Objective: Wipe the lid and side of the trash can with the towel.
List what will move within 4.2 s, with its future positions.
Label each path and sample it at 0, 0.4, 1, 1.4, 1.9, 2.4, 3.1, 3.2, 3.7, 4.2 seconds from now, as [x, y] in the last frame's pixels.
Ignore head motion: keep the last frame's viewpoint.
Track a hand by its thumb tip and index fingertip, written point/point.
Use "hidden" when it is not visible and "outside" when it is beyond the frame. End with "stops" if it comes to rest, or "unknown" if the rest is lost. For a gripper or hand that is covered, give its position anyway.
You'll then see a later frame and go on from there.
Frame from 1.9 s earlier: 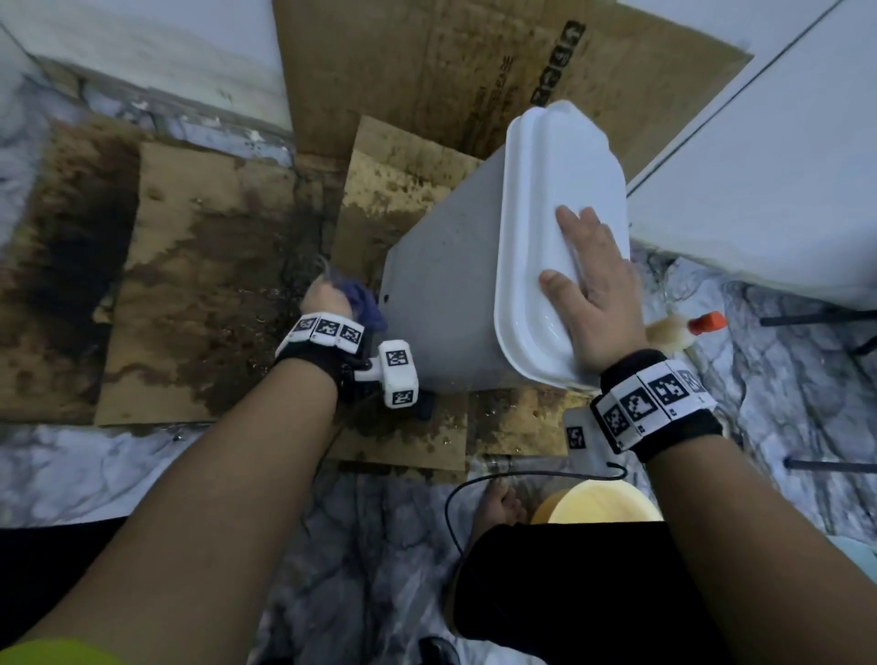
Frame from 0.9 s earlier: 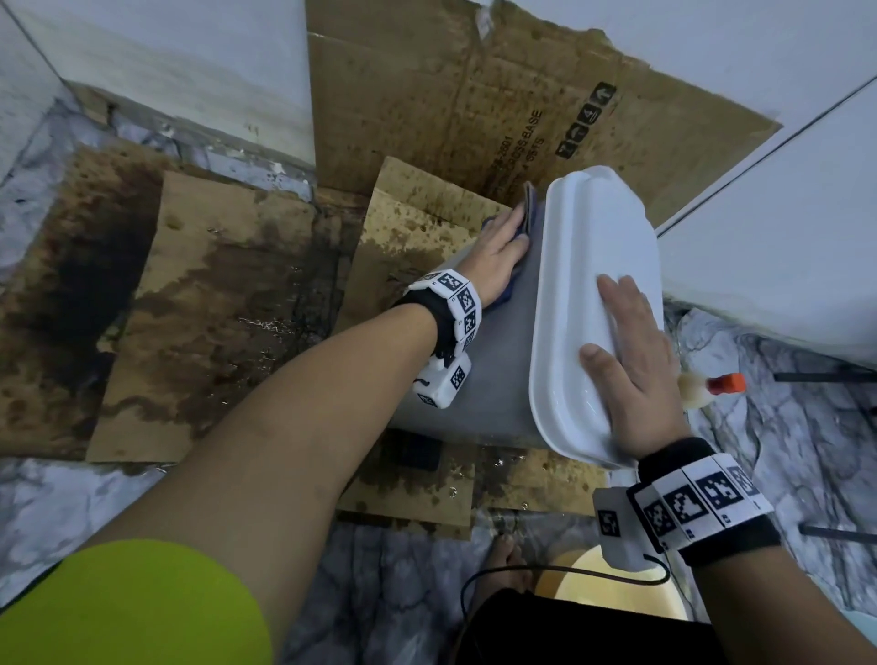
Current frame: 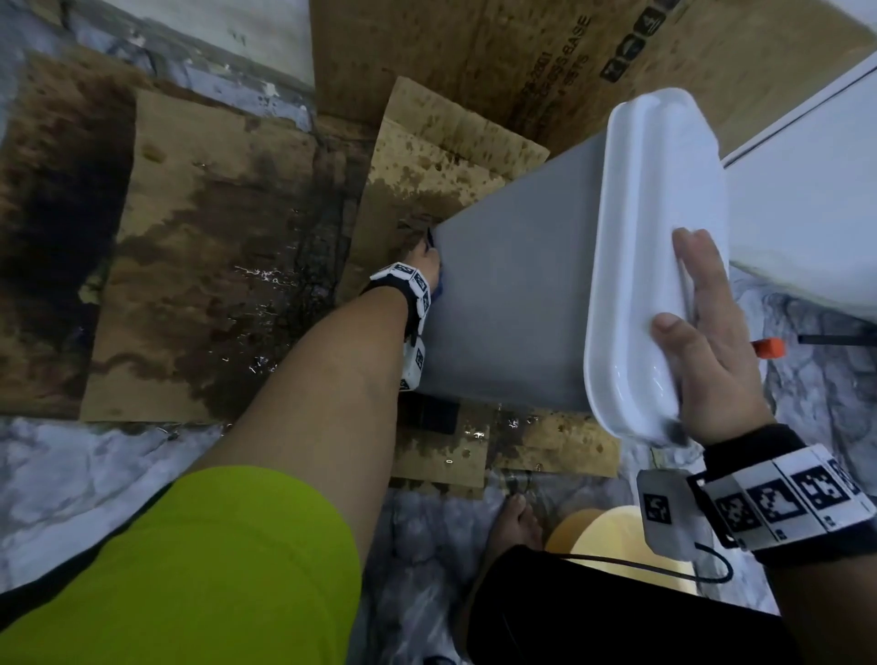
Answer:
grey trash can with white lid: [586, 277] [583, 280] [555, 290] [556, 330] [559, 285] [568, 218] [576, 178] [576, 177] [573, 180] [556, 198]
blue towel: [437, 267] [422, 323] [385, 464] [369, 433] [414, 400] [517, 245] [542, 209] [543, 208] [527, 225] [461, 281]
left hand: [431, 250]/[425, 244] [411, 324]/[404, 326] [395, 398]/[393, 435] [350, 415]/[351, 411] [396, 392]/[398, 371] [503, 272]/[472, 184] [616, 209]/[463, 112] [627, 204]/[460, 102] [604, 232]/[452, 142] [515, 294]/[414, 233]
right hand: [664, 309]/[684, 234] [646, 304]/[668, 225] [499, 281]/[533, 197] [528, 380]/[564, 274] [573, 293]/[588, 198] [616, 146]/[623, 72] [614, 112]/[618, 48] [613, 106]/[615, 45] [627, 99]/[627, 40] [619, 96]/[620, 39]

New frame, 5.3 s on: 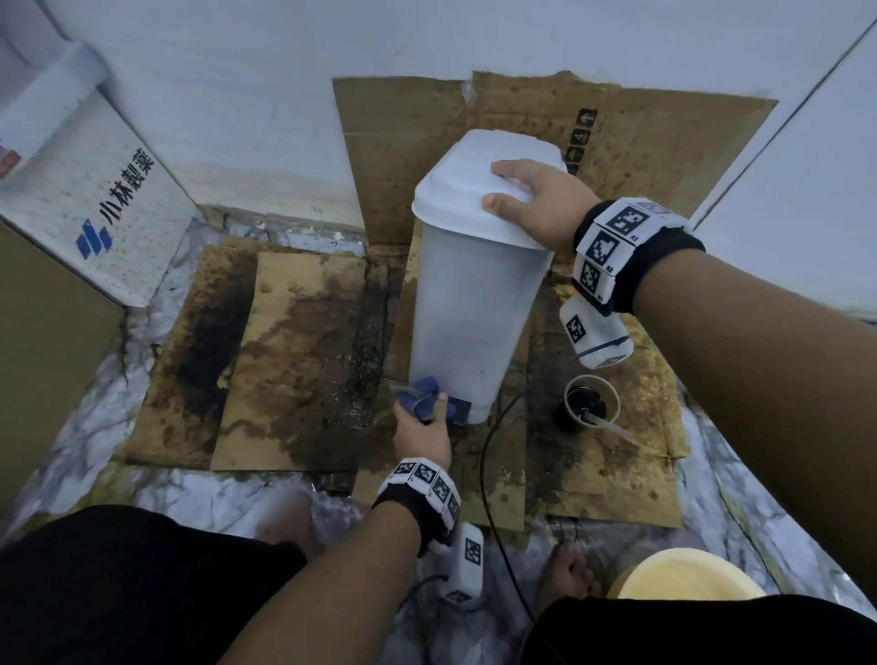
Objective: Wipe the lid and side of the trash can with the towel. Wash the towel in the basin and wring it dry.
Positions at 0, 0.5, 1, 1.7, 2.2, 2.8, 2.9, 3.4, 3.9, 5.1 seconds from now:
grey trash can with white lid: [480, 267] [457, 249] [454, 245] [461, 256] [463, 255] [468, 276] [472, 281] [467, 317] [479, 385] [479, 385]
blue towel: [422, 398] [496, 278] [483, 275] [464, 370] [461, 389] [422, 421] [396, 426] [343, 379] [484, 431] outside
left hand: [442, 398]/[412, 392] [531, 267]/[447, 256] [532, 271]/[431, 249] [515, 377]/[429, 351] [497, 413]/[429, 379] [426, 429]/[409, 418] [405, 439]/[392, 435] [377, 391]/[352, 375] [476, 430]/[525, 419] outside/[744, 646]
right hand: [487, 194]/[496, 167] [462, 195]/[475, 164] [458, 196]/[466, 161] [474, 193]/[478, 161] [481, 196]/[484, 163] [489, 237]/[490, 193] [491, 256]/[490, 210] [468, 374]/[469, 313] [532, 387]/[511, 336] outside

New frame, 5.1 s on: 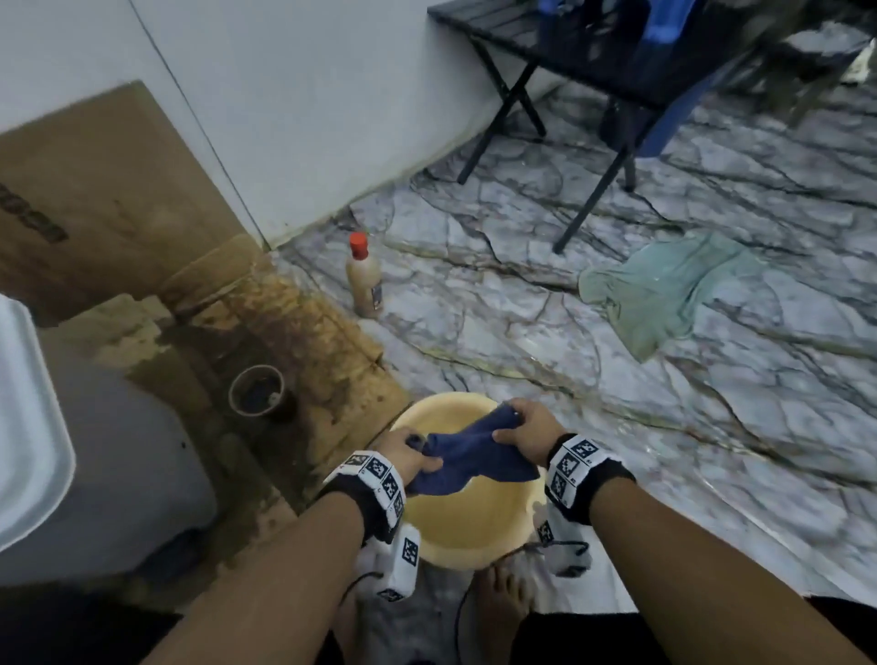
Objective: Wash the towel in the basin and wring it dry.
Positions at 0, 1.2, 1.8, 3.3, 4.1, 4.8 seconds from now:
blue towel: [470, 452] [457, 503] [465, 488] [462, 453] [452, 470] [461, 466]
left hand: [439, 465]/[426, 452] [445, 512]/[441, 491] [427, 475]/[435, 469] [454, 451]/[450, 453] [468, 462]/[463, 456] [451, 435]/[467, 464]
right hand: [493, 437]/[494, 424] [474, 497]/[468, 487] [475, 472]/[473, 473] [478, 452]/[481, 445] [461, 450]/[455, 432] [464, 428]/[451, 427]

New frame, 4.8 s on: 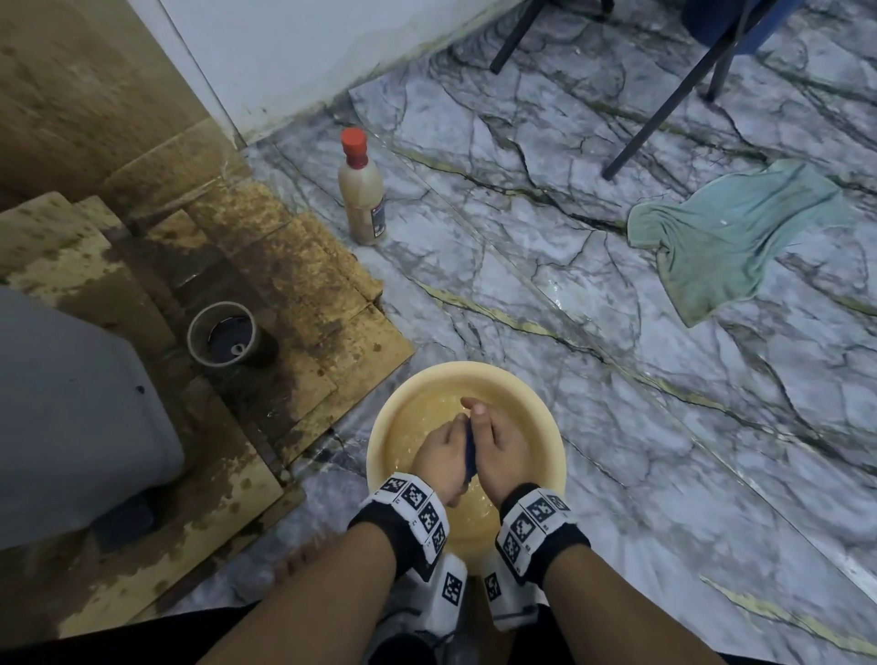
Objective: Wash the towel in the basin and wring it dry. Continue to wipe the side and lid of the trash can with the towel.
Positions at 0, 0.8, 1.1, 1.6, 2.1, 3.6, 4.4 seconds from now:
grey trash can with white lid: [79, 414] [79, 414] [79, 414] [79, 414] [79, 414] [79, 414] outside
blue towel: [469, 450] [477, 464] [465, 458] [475, 458] [480, 471] [54, 506] [5, 448]
left hand: [460, 411]/[476, 445] [468, 426]/[467, 462] [457, 420]/[461, 466] [467, 415]/[467, 460] [477, 420]/[462, 459] [9, 651]/outside outside
right hand: [477, 406]/[460, 399] [481, 413]/[471, 447] [477, 426]/[466, 414] [486, 416]/[469, 441] [477, 439]/[481, 459] outside/[26, 393] outside

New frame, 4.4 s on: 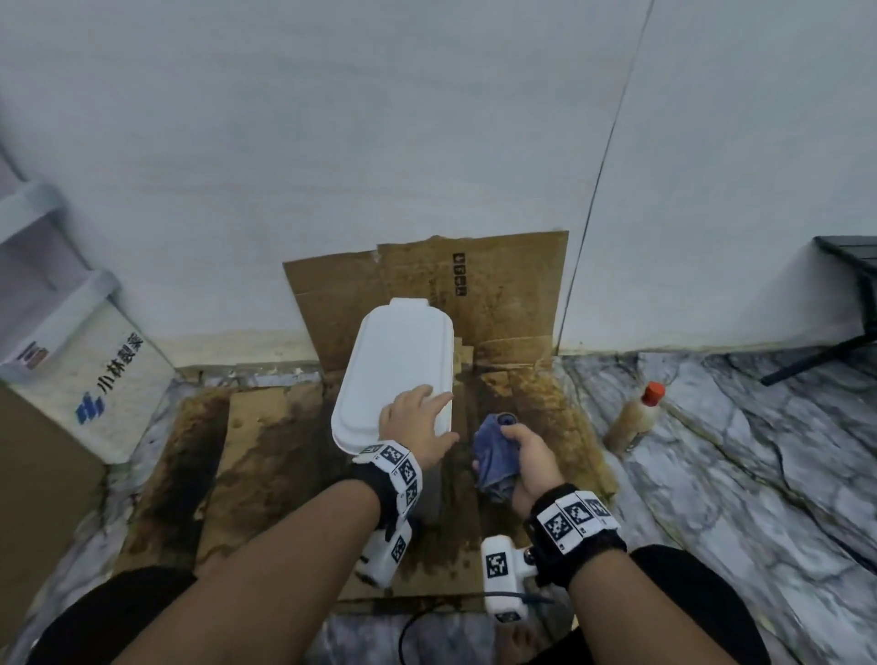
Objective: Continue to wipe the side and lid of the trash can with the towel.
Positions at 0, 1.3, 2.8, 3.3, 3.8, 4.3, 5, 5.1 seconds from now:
grey trash can with white lid: [397, 404] [326, 398] [325, 410] [322, 398] [320, 400] [325, 404] [320, 406] [316, 407]
blue towel: [495, 452] [314, 391] [416, 456] [351, 380] [332, 378] [409, 420] [380, 366] [345, 349]
left hand: [454, 425]/[450, 389] [291, 391]/[277, 356] [277, 400]/[265, 363] [289, 379]/[273, 351] [287, 383]/[268, 350] [278, 385]/[263, 351] [283, 382]/[264, 351] [285, 381]/[267, 350]
right hand: [498, 432]/[489, 434] [305, 397]/[322, 376] [413, 468]/[422, 455] [351, 378]/[361, 362] [332, 389]/[341, 365] [408, 432]/[416, 416] [379, 367]/[390, 355] [345, 348]/[355, 335]

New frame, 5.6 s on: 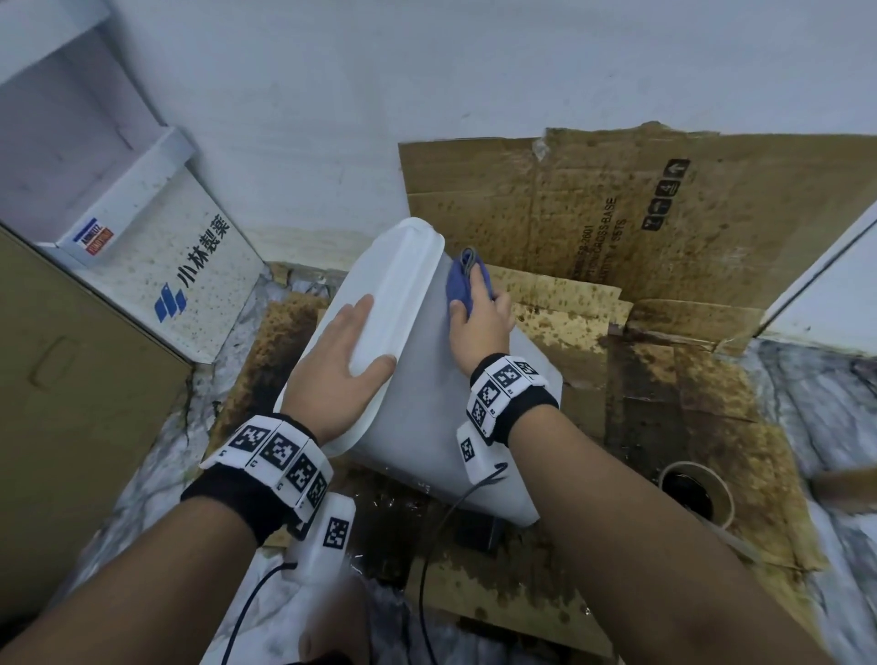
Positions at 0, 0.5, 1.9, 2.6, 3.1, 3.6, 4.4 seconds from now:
grey trash can with white lid: [422, 370] [438, 368] [569, 398] [568, 429] [558, 419] [557, 435] [577, 443]
blue towel: [465, 280] [530, 339] [723, 389] [613, 335] [579, 237] [498, 329] [536, 482]
left hand: [390, 350]/[367, 292] [380, 353]/[359, 292] [699, 463]/[666, 370] [513, 493]/[480, 386] [490, 502]/[481, 381] [500, 506]/[502, 386] [505, 522]/[494, 392]
right hand: [459, 298]/[478, 264] [525, 349]/[541, 328] [732, 407]/[736, 349] [642, 359]/[614, 321] [590, 253]/[577, 215] [508, 351]/[490, 318] [564, 524]/[518, 492]

